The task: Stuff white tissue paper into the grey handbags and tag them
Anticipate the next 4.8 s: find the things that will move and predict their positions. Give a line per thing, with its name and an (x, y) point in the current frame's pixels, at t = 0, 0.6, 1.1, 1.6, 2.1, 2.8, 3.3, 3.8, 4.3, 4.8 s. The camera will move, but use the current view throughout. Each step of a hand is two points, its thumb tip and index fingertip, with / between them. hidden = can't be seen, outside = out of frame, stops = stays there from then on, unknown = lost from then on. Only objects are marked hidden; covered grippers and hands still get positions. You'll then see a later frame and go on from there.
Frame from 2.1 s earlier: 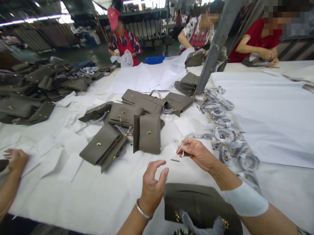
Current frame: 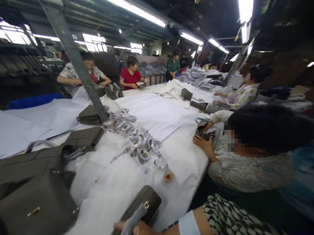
grey handbag with wrapped handle: hidden hidden (139, 208) (136, 209) (129, 214) (134, 207) stops

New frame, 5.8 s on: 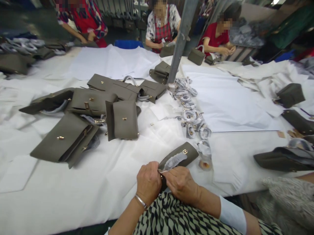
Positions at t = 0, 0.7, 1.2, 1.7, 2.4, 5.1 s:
grey handbag with wrapped handle: (178, 163) (178, 163) (178, 163) (178, 173) (184, 177) hidden
brown tag with white string: (164, 172) (159, 183) hidden hidden (164, 164) hidden
left hand: (155, 169)/(159, 167) (156, 165)/(149, 163) (156, 181)/(152, 168) (160, 194)/(163, 196) (164, 163)/(158, 177) unknown
right hand: (168, 178)/(164, 178) (165, 183)/(165, 185) (158, 192)/(155, 190) (175, 172)/(172, 165) (170, 169)/(163, 162) (191, 167)/(196, 167)

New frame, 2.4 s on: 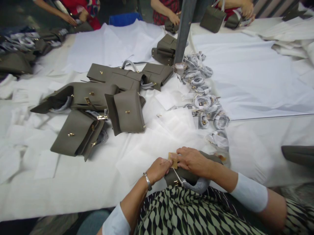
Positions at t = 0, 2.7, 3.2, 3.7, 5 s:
white tissue paper sheet: (172, 134) (172, 134) (172, 134) (172, 134) (168, 140)
right hand: (179, 165)/(171, 157) (204, 161)/(210, 161) unknown

